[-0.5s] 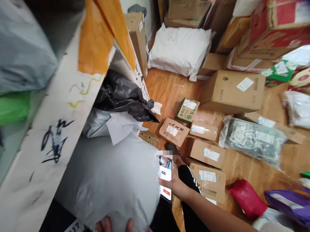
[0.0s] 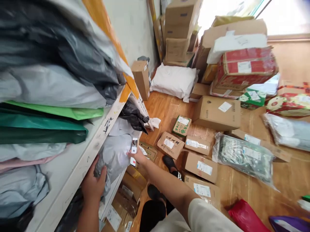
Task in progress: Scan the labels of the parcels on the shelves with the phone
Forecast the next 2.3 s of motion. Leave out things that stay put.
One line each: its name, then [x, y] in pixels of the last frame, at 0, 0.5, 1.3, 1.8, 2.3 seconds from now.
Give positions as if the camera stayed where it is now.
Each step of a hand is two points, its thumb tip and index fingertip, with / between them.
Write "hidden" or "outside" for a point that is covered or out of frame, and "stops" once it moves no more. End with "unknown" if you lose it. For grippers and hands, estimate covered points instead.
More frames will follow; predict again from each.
smartphone: [134, 151] [133, 119] [145, 127] [147, 132] [206, 167]
light grey plastic parcel: [115, 153] [117, 154] [122, 155] [128, 153] [126, 154]
right hand: [127, 148]/[130, 150] [124, 121]/[127, 117] [139, 124]/[137, 125] [141, 129]/[140, 130] [203, 161]/[199, 156]

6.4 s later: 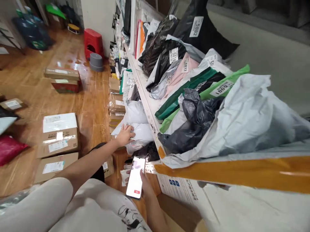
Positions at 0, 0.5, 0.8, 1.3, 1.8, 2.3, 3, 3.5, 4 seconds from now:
smartphone: [136, 177] [136, 175] [138, 174] [138, 174] [138, 174] [137, 164] [126, 167] [119, 170] [140, 170]
right hand: [142, 168]/[131, 169] [143, 167]/[130, 173] [144, 166]/[131, 170] [144, 166]/[132, 170] [143, 165]/[133, 170] [141, 171]/[137, 157] [125, 181]/[128, 158] [119, 184]/[119, 164] [143, 180]/[135, 165]

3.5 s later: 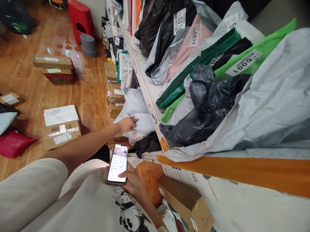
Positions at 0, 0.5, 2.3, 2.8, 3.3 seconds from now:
smartphone: [118, 164] [140, 163] [136, 205] [134, 209] [136, 191]
right hand: [120, 178]/[118, 158] [143, 173]/[135, 158] [140, 217]/[135, 194] [139, 223]/[134, 196] [133, 208]/[137, 180]

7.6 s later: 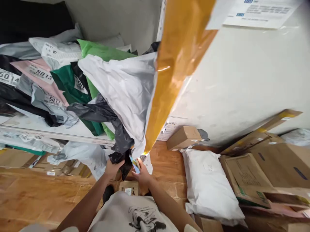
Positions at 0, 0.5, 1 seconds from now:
black plastic parcel: [124, 164] [122, 162] [120, 159]

